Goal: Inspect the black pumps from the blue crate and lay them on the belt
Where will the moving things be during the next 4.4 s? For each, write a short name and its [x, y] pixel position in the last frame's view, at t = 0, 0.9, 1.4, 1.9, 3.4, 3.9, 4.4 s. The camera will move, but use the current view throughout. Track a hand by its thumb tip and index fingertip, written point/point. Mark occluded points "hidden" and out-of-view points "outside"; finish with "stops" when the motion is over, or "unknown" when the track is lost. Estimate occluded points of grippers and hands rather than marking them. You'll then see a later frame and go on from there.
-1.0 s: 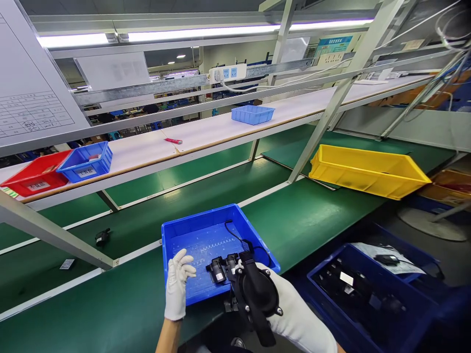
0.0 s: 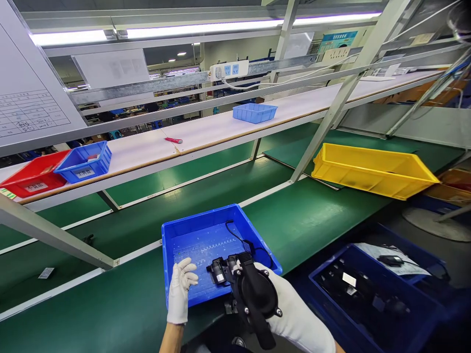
black pump with cable: [255, 296] [241, 268] [234, 253] [281, 213] hidden [166, 212] [166, 212]
black pump with cable: [218, 272] [218, 272] [218, 272] [218, 272] hidden [219, 278] [209, 255]
left hand: [177, 263]/[189, 260] [181, 262]/[192, 262] [201, 261]/[210, 264] [270, 270]/[286, 294] [151, 250]/[151, 245] [178, 260]/[181, 256] [203, 252]/[211, 253]

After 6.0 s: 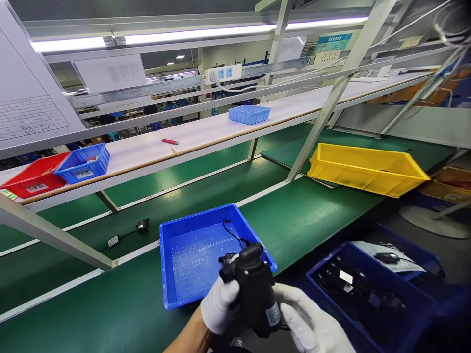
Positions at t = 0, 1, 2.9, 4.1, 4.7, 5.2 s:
black pump with cable: [252, 289] [254, 289] [238, 269] [214, 183] [178, 200] [169, 209]
left hand: [240, 279]/[258, 267] [279, 349]/[243, 260] [219, 277]/[219, 251] [167, 226]/[168, 223] [159, 242]/[158, 239] unknown

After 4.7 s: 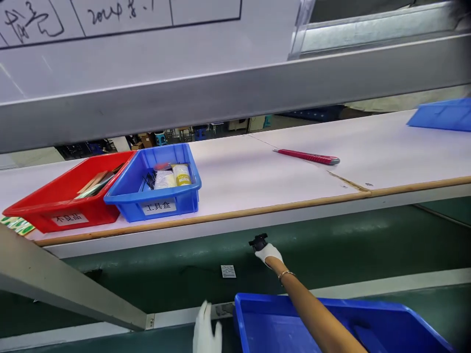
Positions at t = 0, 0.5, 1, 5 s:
black pump with cable: [259, 243] [257, 268] stops
right hand: [256, 247]/[259, 245] [294, 319]/[295, 315] outside unknown

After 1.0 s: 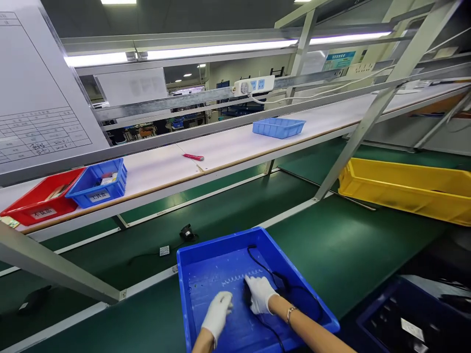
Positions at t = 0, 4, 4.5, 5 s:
black pump with cable: [250, 293] hidden outside [313, 320]
left hand: [235, 293]/[238, 297] outside/[238, 301] outside/[238, 297] outside/[272, 304]

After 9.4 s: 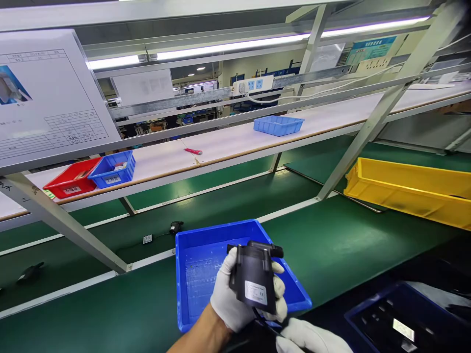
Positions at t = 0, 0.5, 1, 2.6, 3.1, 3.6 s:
black pump with cable: [255, 277] [276, 302] [272, 307] [284, 311] [298, 327] [269, 271]
left hand: [233, 244]/[280, 269] [300, 336]/[268, 265] outside/[251, 260] [219, 300]/[217, 264] [217, 293]/[216, 263] [231, 284]/[230, 256]

